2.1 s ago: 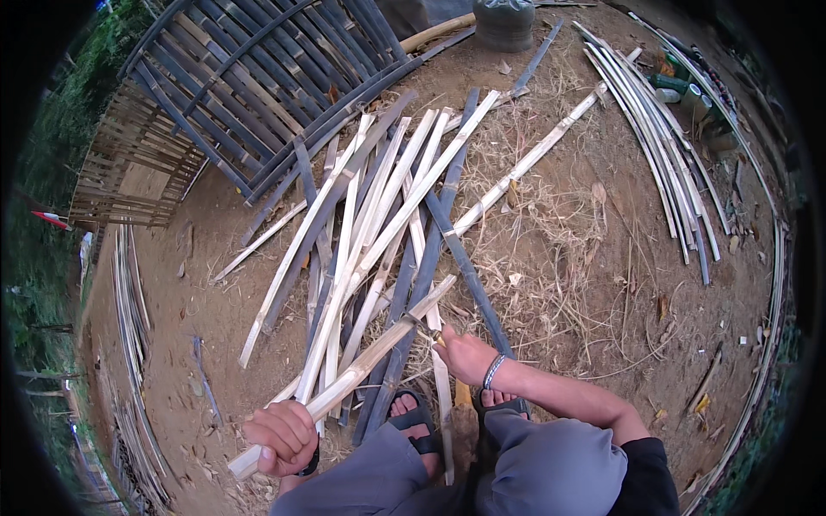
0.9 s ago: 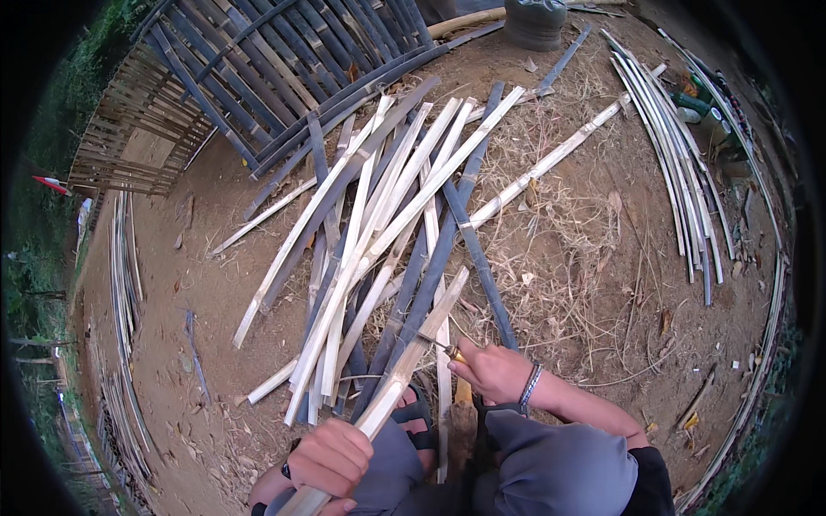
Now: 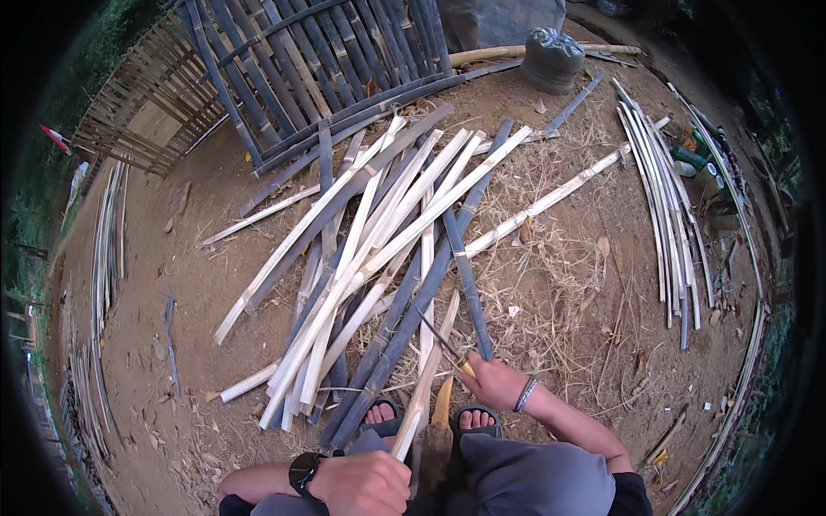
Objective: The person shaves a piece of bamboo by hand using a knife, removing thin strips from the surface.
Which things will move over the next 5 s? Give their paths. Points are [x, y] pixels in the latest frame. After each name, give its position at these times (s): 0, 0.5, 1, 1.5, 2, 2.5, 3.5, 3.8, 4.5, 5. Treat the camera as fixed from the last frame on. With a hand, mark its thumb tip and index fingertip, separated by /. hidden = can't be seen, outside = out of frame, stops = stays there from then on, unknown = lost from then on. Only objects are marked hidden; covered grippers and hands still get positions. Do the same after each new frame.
pale bamboo slat: [419, 400] [428, 402] [426, 402] [410, 409] [365, 396] [364, 397] [254, 404] [87, 294] [264, 205] [455, 137]
knife with yellow handle: [460, 361] [484, 325] [477, 329] [467, 328] [433, 373] [433, 371] [482, 288] [508, 150] [397, 249] [530, 180]
left hand: outside outside outside outside [325, 488]/[309, 480] [326, 483]/[313, 476] [147, 401]/[177, 415] unknown
right hand: [466, 370]/[477, 362] [481, 339]/[489, 328] [488, 335]/[489, 324] [477, 342]/[482, 331] [452, 385]/[457, 373] [448, 383]/[455, 371] [473, 317]/[480, 311] [456, 216]/[474, 212] [359, 342]/[375, 321] [453, 237]/[482, 214]

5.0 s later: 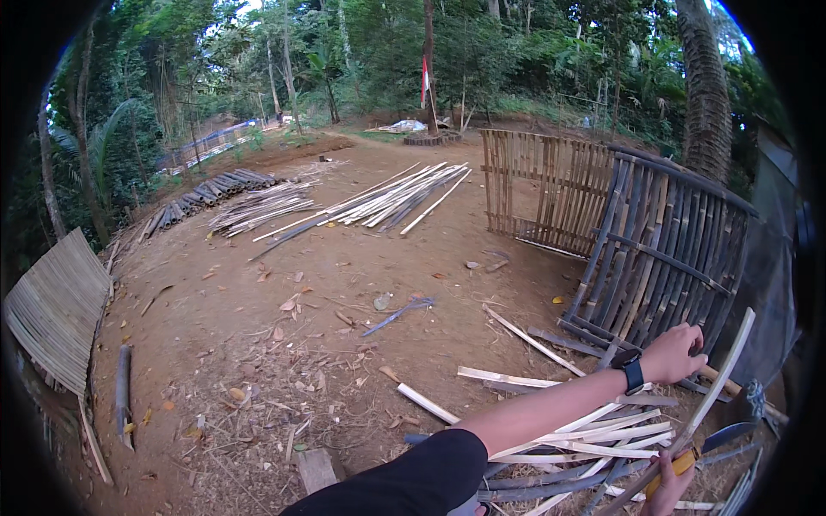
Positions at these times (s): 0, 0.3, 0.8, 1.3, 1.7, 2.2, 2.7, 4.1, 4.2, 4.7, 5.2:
pale bamboo slat: [694, 423] [673, 450] [673, 447] [637, 401] [610, 410] [640, 439] [656, 447] [653, 460] [654, 460] [608, 432] [547, 456]
knife with yellow handle: [697, 451] [710, 457] [713, 466] [682, 435] [686, 430] [724, 419] [731, 419] [729, 421] [735, 423] [707, 448] [627, 494]
left hand: [701, 364]/[694, 348] outside [641, 459]/[641, 407] [630, 351]/[642, 375] [620, 370]/[616, 398] [653, 432]/[634, 456] [651, 461]/[628, 481] [641, 480]/[616, 497] [642, 480]/[617, 498] [621, 393]/[614, 423] [531, 420]/[535, 441]
right hand: [666, 454]/[676, 454] [693, 440]/[698, 451] [701, 439]/[701, 452] [667, 431]/[657, 435] [664, 436]/[660, 444] [683, 426]/[696, 416] [694, 426]/[710, 423] [689, 439]/[704, 432] [694, 436]/[708, 432] [691, 470]/[704, 456] [620, 497]/[615, 504]

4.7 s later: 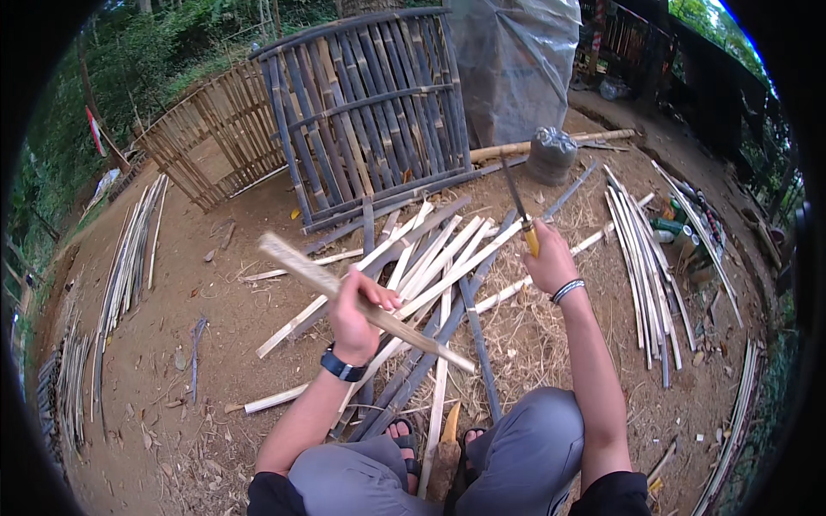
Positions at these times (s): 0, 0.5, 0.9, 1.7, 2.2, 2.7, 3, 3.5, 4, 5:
pale bamboo slat: [374, 313] [365, 365] [377, 369] [377, 374] stops
knife with yellow handle: [525, 222] [489, 314] [425, 392] [444, 376] [444, 372] [434, 383] [442, 374] [439, 378] [441, 377] [459, 377]
left hand: [348, 271]/[371, 301] [313, 356]/[338, 367] [318, 368]/[346, 380] [303, 364]/[327, 382] [306, 369]/[333, 384] stops
right hand: [527, 252]/[530, 230] [484, 322]/[489, 329] [429, 395]/[436, 393] [436, 386]/[446, 388] [437, 386]/[445, 384] [443, 393]/[446, 389] [444, 388]/[447, 385] [449, 391]/[451, 388] [449, 393]/[452, 388] [456, 394]/[462, 387]

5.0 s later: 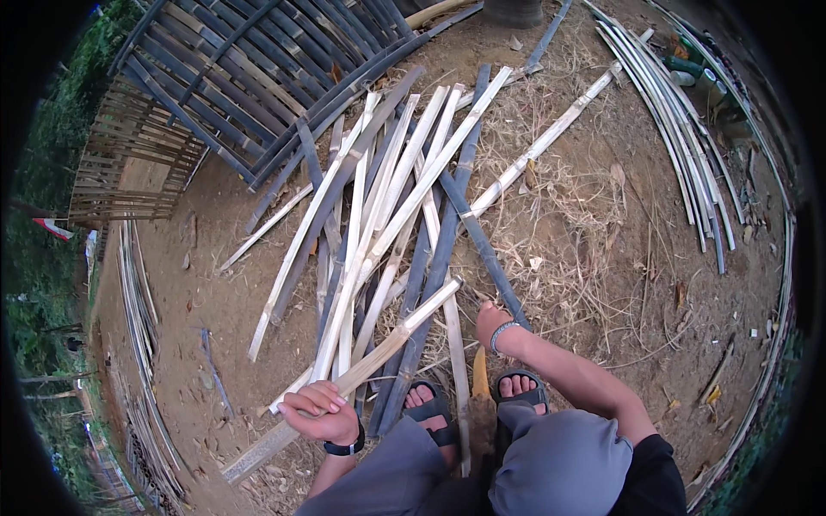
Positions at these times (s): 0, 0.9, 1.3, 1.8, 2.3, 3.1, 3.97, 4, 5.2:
knife with yellow handle: [480, 302] [434, 344] [460, 319] [458, 318] [449, 328] [466, 310] [464, 311] [456, 314] [482, 300]
left hand: [273, 405]/[308, 409] [275, 407]/[312, 410] [279, 413]/[317, 416] [275, 408]/[312, 412] [276, 407]/[313, 412] [278, 408]/[315, 413] [279, 411]/[316, 415] [279, 411]/[317, 416] [288, 412]/[325, 411]
right hand: [481, 326]/[487, 314] [457, 357]/[459, 350] [466, 343]/[471, 336] [470, 336]/[473, 331] [466, 335]/[469, 331] [475, 326]/[477, 322] [475, 324]/[477, 321] [471, 327]/[474, 324] [490, 317]/[492, 312]

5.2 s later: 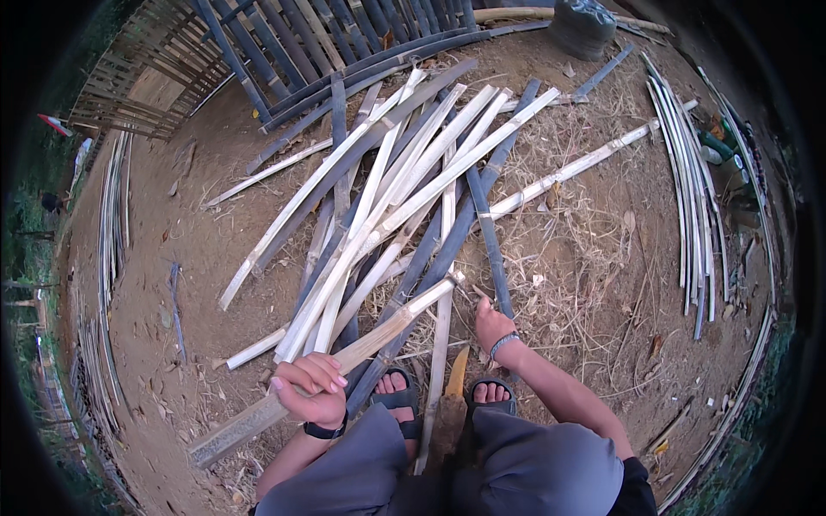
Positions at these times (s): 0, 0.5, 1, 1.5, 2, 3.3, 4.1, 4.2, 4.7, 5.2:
pale bamboo slat: [350, 357] [336, 365] [352, 383] [387, 386] [369, 384] [354, 381] [357, 376] [366, 380] [375, 386] [362, 375]
knife with yellow handle: [475, 303] [474, 308] [458, 331] [462, 326] [459, 318] [451, 334] [449, 327] [457, 315] [471, 309] [448, 318]
left hand: [270, 379]/[310, 385] [280, 383]/[320, 387] [327, 423]/[353, 419] [374, 455]/[371, 439] [353, 440]/[361, 431] [329, 411]/[352, 414] [332, 408]/[348, 416] [344, 418]/[355, 422] [356, 428]/[362, 427] [313, 396]/[335, 408]
right hand: [479, 322]/[482, 317] [484, 328]/[489, 321] [471, 344]/[480, 338] [474, 339]/[479, 333] [464, 331]/[473, 324] [458, 350]/[464, 341] [467, 336]/[470, 331] [472, 337]/[473, 331] [481, 326]/[481, 318] [463, 333]/[464, 324]

